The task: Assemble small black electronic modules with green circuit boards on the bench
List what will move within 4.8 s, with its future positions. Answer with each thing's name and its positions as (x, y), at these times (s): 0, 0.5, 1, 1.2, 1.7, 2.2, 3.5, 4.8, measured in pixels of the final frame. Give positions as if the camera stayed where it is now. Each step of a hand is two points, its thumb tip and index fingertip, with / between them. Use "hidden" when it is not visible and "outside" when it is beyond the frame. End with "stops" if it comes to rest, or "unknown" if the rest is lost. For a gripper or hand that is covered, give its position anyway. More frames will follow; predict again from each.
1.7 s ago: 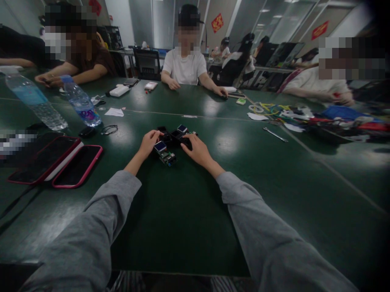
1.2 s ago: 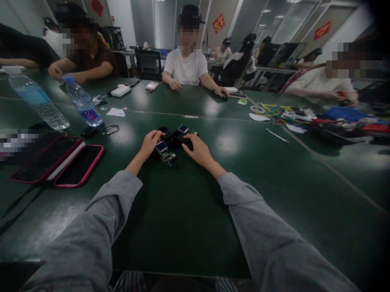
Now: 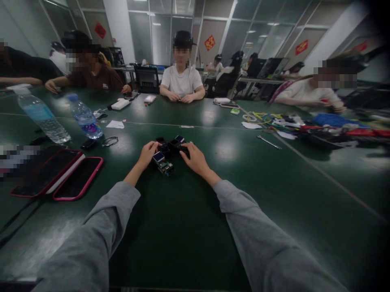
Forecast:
green circuit board with small screen: (182, 142) (182, 142) (182, 142) (182, 142) (182, 142) (182, 142) (182, 142) (208, 155)
right hand: (182, 153)/(181, 146) (180, 154)/(180, 147) (181, 154)/(180, 147) (180, 154)/(180, 147) (180, 154)/(180, 147) (180, 155)/(180, 147) (180, 155)/(180, 147) (211, 161)/(210, 154)

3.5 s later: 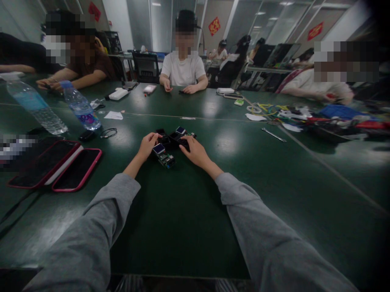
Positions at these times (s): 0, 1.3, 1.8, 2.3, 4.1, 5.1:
green circuit board with small screen: (183, 133) (211, 146) (364, 206) (379, 216) hidden hidden
black phone-like module: hidden hidden hidden hidden (319, 189) (180, 133)
right hand: (181, 147)/(181, 138) (213, 153)/(212, 146) (371, 219)/(364, 197) (242, 162)/(243, 151) (316, 201)/(318, 184) (161, 165)/(161, 149)

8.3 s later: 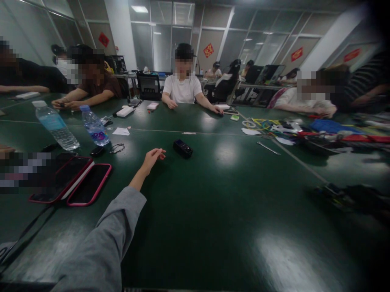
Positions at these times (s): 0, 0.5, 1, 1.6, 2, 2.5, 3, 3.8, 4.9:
black phone-like module: (183, 148) (183, 148) (183, 148) (183, 148) (182, 149) (181, 150) (181, 150) (174, 157) (173, 158)
black phone-like module: hidden hidden (301, 191) (162, 165) (164, 162) stops

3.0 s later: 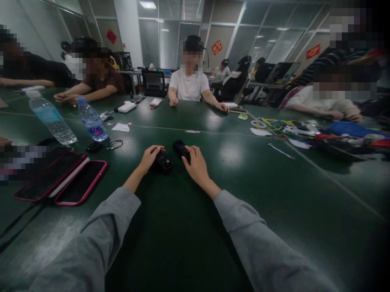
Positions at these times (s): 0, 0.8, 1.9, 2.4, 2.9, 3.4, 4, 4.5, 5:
black phone-like module: (182, 150) (174, 157) (173, 158) (174, 157) (183, 151) (177, 153) stops
right hand: (185, 158)/(186, 149) (179, 165)/(175, 156) (178, 168)/(175, 155) (180, 166)/(177, 154) (188, 161)/(185, 151) (182, 163)/(179, 154) (179, 164)/(175, 158) (181, 164)/(175, 156) (181, 163)/(182, 151)

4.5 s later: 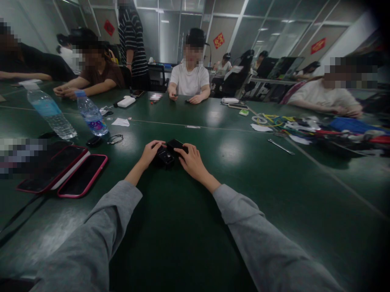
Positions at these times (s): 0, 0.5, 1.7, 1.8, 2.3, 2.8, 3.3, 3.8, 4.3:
right hand: (182, 157)/(176, 149) (181, 156)/(183, 144) (181, 156)/(180, 146) stops

